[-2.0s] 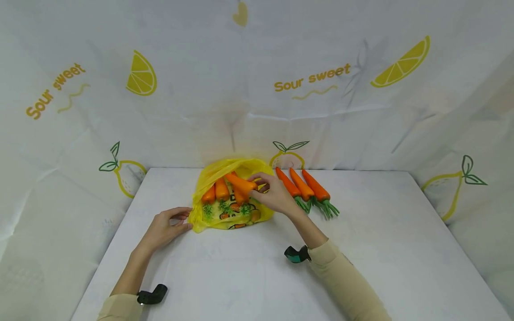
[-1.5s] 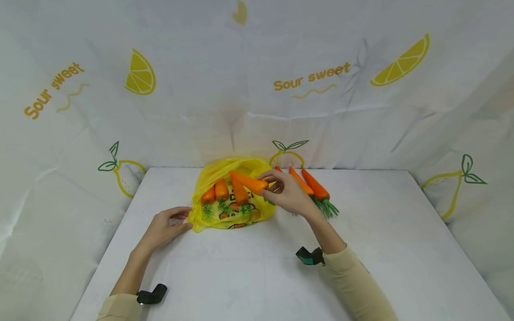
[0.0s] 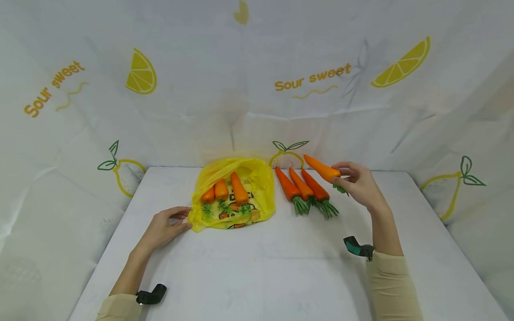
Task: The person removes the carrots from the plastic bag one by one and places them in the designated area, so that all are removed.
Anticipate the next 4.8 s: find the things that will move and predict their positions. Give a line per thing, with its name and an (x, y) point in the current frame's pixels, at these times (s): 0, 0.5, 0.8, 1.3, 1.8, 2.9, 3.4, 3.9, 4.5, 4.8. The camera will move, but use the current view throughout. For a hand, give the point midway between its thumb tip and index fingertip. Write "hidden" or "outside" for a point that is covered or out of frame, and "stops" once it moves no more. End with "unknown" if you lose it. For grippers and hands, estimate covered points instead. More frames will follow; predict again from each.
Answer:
orange toy carrot with dark green leaves: (324, 169) (329, 178) (329, 182) stops
right hand: (339, 173) (342, 181) (341, 185) (339, 191) (343, 186) (307, 181) (286, 186) (265, 186) (251, 188) (247, 191)

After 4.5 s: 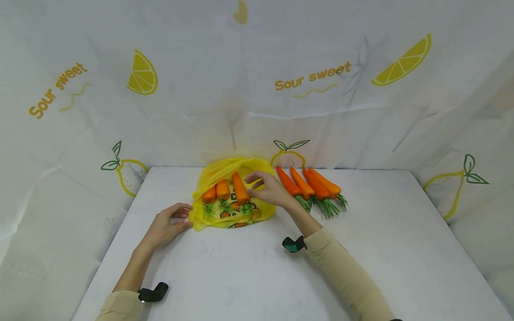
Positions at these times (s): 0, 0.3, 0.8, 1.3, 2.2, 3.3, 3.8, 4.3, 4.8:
orange toy carrot with light green leaves: (240, 189) (240, 189) (240, 188) (240, 188) (244, 188) (258, 184) (277, 178) (309, 170) (331, 167)
right hand: (252, 188) (248, 190) (242, 194) (240, 196) (248, 195) (266, 193) (286, 187) (318, 176) (342, 175)

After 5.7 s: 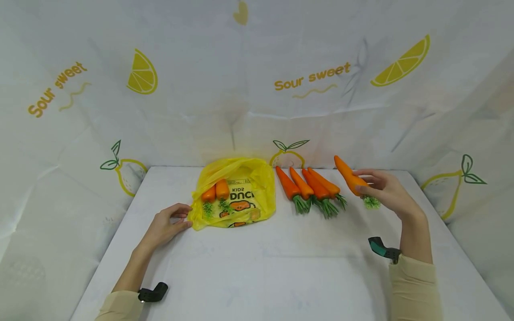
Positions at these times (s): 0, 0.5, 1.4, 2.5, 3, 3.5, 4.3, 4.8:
orange toy carrot with light green leaves: (351, 177) (351, 187) (349, 191) stops
right hand: (362, 182) (362, 189) (360, 194) (357, 194) (360, 191) (360, 189) (343, 180) (321, 176)

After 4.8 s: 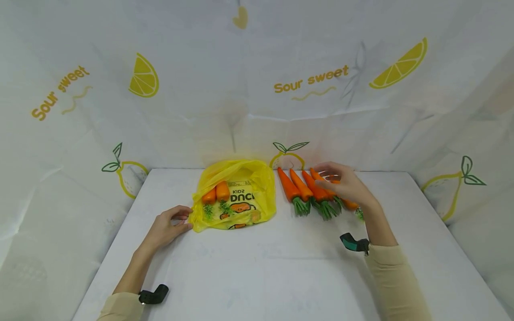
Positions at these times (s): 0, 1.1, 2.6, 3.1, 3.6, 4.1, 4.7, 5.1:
orange toy carrot with light green leaves: (222, 191) (222, 191) (222, 191) (223, 191) (228, 191) (233, 192) (235, 193) (239, 199)
right hand: (321, 177) (266, 185) (225, 196) (224, 196) (229, 201) (234, 201) (239, 201) (245, 208)

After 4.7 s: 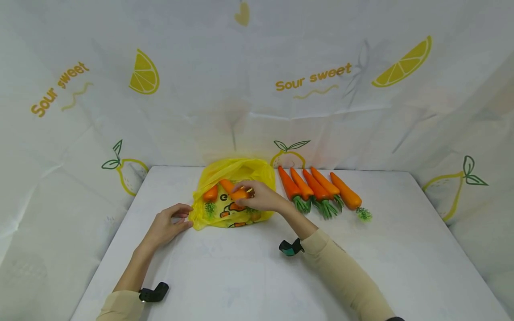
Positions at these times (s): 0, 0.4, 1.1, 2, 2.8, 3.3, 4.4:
orange toy carrot with light green leaves: (235, 192) (239, 197) (259, 198) (286, 212) (294, 223) stops
right hand: (239, 200) (245, 207) (267, 212) (292, 223) (299, 232) stops

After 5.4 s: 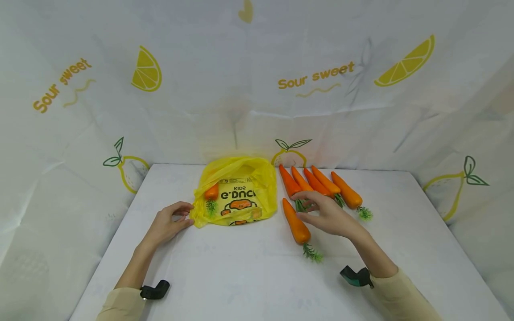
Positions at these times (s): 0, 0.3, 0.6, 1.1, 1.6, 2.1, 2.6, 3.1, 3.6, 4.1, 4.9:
deep orange toy carrot: (211, 192) (211, 192) (211, 192) (211, 192) (211, 192) (211, 192) (211, 192) (212, 193) (218, 193) (226, 187) (236, 189)
right hand: (300, 209) (287, 203) (276, 198) (256, 193) (237, 196) (224, 196) (219, 199) (212, 198) (217, 200) (232, 199) (244, 195)

